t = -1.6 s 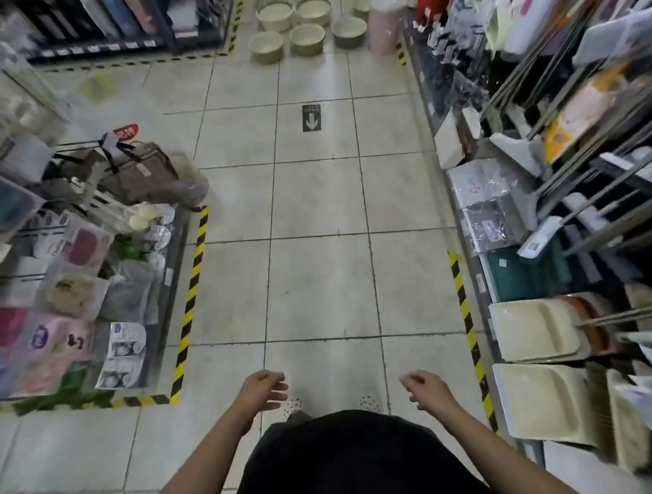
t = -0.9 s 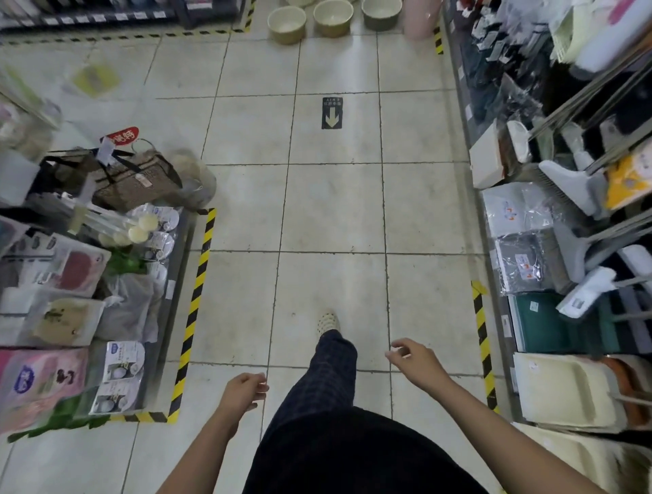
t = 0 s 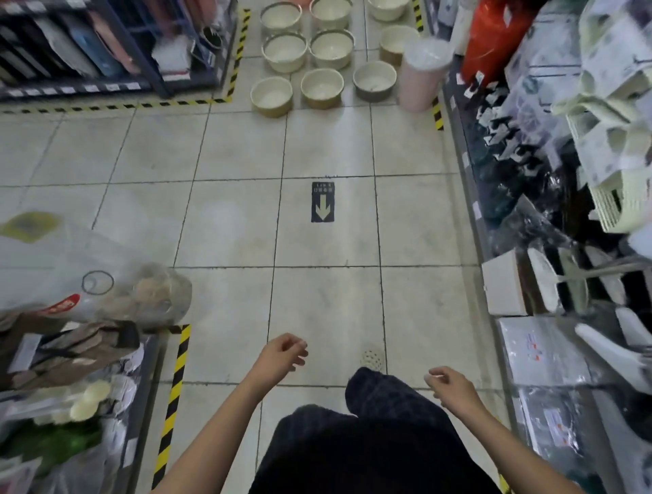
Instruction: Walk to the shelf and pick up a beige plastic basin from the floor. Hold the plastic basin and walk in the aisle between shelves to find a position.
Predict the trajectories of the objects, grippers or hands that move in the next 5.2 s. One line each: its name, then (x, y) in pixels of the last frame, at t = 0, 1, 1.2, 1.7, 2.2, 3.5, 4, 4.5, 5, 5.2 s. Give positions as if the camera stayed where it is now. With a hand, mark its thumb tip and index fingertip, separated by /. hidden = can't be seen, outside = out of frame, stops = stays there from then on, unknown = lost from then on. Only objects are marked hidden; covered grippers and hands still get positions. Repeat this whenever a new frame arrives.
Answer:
beige basin with yellow rim: (271, 95) (271, 95) (271, 95) (271, 95) (271, 95) (271, 91) (294, 51) (318, 72) (321, 81) (322, 83)
left hand: (301, 345)/(304, 351) (283, 83)/(285, 88) (295, 45)/(297, 47) (252, 17)/(255, 21) (222, 4)/(225, 7) (251, 96)/(251, 98) (271, 50)/(273, 50) (298, 70)/(298, 71) (301, 78)/(302, 78) (301, 81)/(303, 79)
right hand: (425, 385)/(428, 384) (357, 94)/(360, 97) (366, 72)/(370, 78) outside/(314, 3) outside (289, 89)/(293, 90) (315, 53)/(319, 55) (336, 77)/(340, 78) (337, 86)/(343, 86) (337, 88)/(344, 88)

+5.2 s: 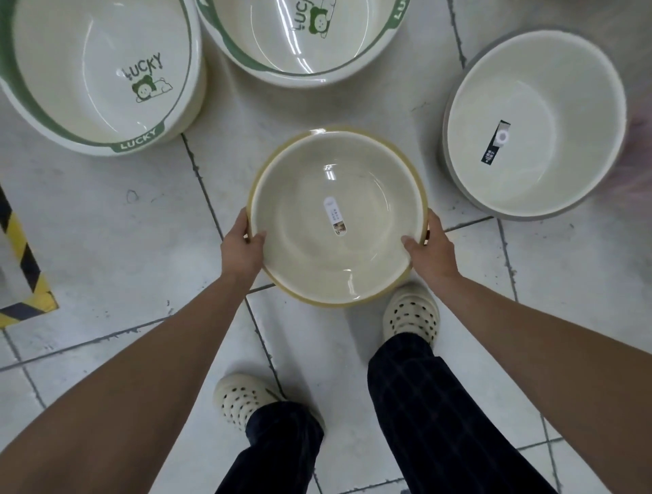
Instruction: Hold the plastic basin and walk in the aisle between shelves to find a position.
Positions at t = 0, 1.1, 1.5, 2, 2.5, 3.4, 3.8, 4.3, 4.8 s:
beige basin with yellow rim: (337, 217) (615, 140) outside (602, 91) (551, 119) outside hidden outside outside
left hand: (256, 235)/(255, 208) (427, 121)/(425, 87) (493, 68)/(480, 27) (499, 48)/(498, 29) (472, 78)/(472, 53) outside outside outside outside
right hand: (407, 236)/(423, 209) outside outside (646, 170)/outside (589, 187)/(606, 177) outside outside outside outside

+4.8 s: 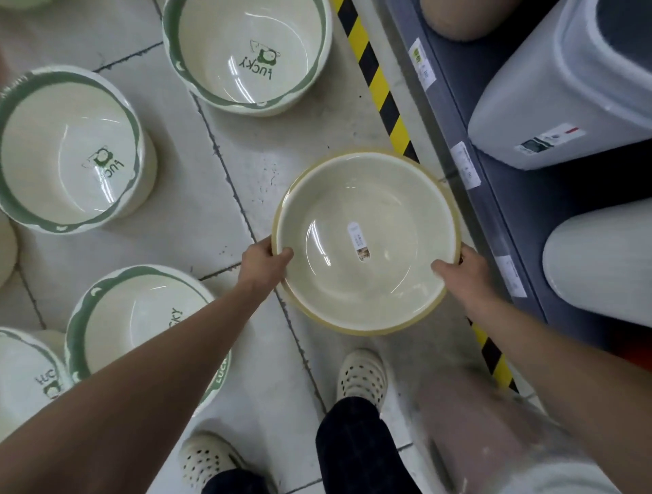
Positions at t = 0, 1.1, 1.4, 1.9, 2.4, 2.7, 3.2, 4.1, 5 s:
beige basin with yellow rim: (366, 242) (386, 265) (294, 289) (64, 386) (108, 369) (126, 358) (130, 354) (72, 396) outside
left hand: (285, 251)/(288, 249) (304, 284)/(305, 272) (199, 336)/(203, 318) outside (63, 442)/(61, 427) (85, 425)/(83, 415) (91, 416)/(95, 410) (24, 478)/(24, 457) outside
right hand: (437, 265)/(437, 253) (458, 280)/(459, 270) (386, 295)/(383, 278) (152, 354)/(144, 334) (166, 347)/(165, 328) (181, 338)/(185, 316) (190, 332)/(176, 321) (122, 370)/(136, 314) outside

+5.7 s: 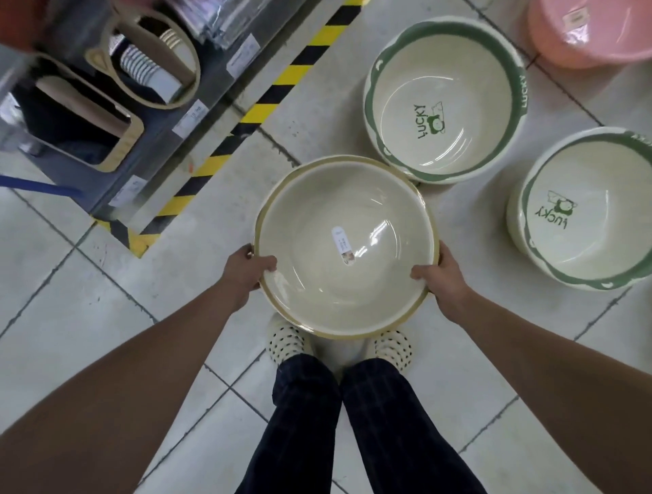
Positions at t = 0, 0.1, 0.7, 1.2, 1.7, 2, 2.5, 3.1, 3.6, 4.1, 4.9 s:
beige basin with yellow rim: (345, 247) (344, 249) (344, 254) (363, 254) (483, 149) (521, 70) (488, 44) (460, 87) (455, 98) (571, 74) outside
left hand: (273, 270)/(271, 255) (275, 270)/(273, 257) (281, 266)/(281, 254) (286, 264)/(288, 244) (358, 140)/(356, 114) (397, 52)/(404, 27) (394, 14)/outside (390, 55)/(396, 49) (394, 62)/(385, 49) (488, 15)/outside (644, 119)/(642, 99)
right hand: (411, 276)/(420, 241) (406, 278)/(416, 246) (395, 280)/(422, 250) (429, 288)/(435, 255) (605, 207)/(591, 167) (626, 132)/(629, 114) (541, 111)/(555, 94) (495, 142)/(511, 126) (491, 144)/(505, 135) (628, 141)/(626, 135) outside

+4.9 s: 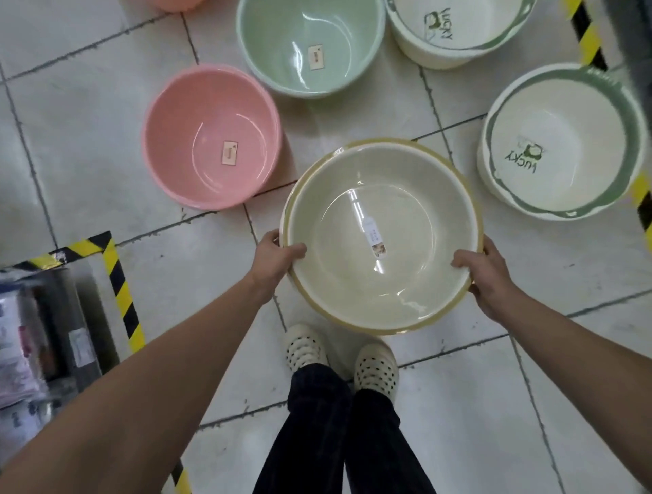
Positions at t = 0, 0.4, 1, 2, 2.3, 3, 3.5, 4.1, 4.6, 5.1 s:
beige basin with yellow rim: (383, 236) (383, 244) (385, 247) outside outside (622, 110) (584, 135) (586, 136) (589, 97) outside
green-rimmed LUCKY basin: hidden hidden hidden (497, 308) (547, 245) hidden hidden hidden hidden hidden
left hand: (301, 254)/(289, 236) (317, 255)/(302, 240) (320, 258)/(309, 230) (541, 114)/(516, 84) (606, 79)/(549, 77) (554, 90)/(534, 84) (522, 121)/(508, 107) (545, 88)/(511, 103) (524, 42)/(492, 66) outside/(389, 20)
right hand: (453, 267)/(459, 237) (440, 270)/(449, 243) (443, 276)/(444, 250) outside outside outside (632, 181)/(638, 157) outside/(645, 152) outside outside

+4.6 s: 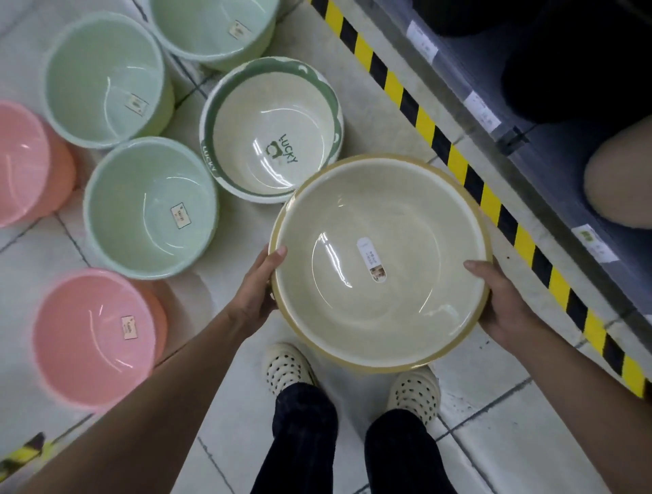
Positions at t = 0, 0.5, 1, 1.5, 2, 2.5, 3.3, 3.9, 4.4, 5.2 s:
beige basin with yellow rim: (379, 262) (217, 278) (147, 135) (212, 66) (243, 90) (262, 109) (166, 43) (48, 160) (101, 191) (126, 195)
green-rimmed LUCKY basin: (271, 128) (271, 128) (271, 128) hidden hidden hidden hidden (179, 245) (210, 242) hidden
left hand: (287, 246)/(291, 242) (82, 314)/(130, 301) outside/(51, 177) (110, 104)/(139, 121) (172, 129)/(188, 140) (189, 149)/(216, 145) (92, 120)/(116, 134) (3, 240)/(22, 237) (72, 262)/(81, 255) (99, 260)/(110, 249)
right hand: (462, 265)/(459, 242) (308, 224)/(304, 202) (252, 65)/(257, 66) outside/(288, 19) (290, 29)/(290, 46) (301, 63)/(293, 72) outside (91, 83)/(82, 91) (123, 123)/(133, 136) (146, 144)/(146, 154)

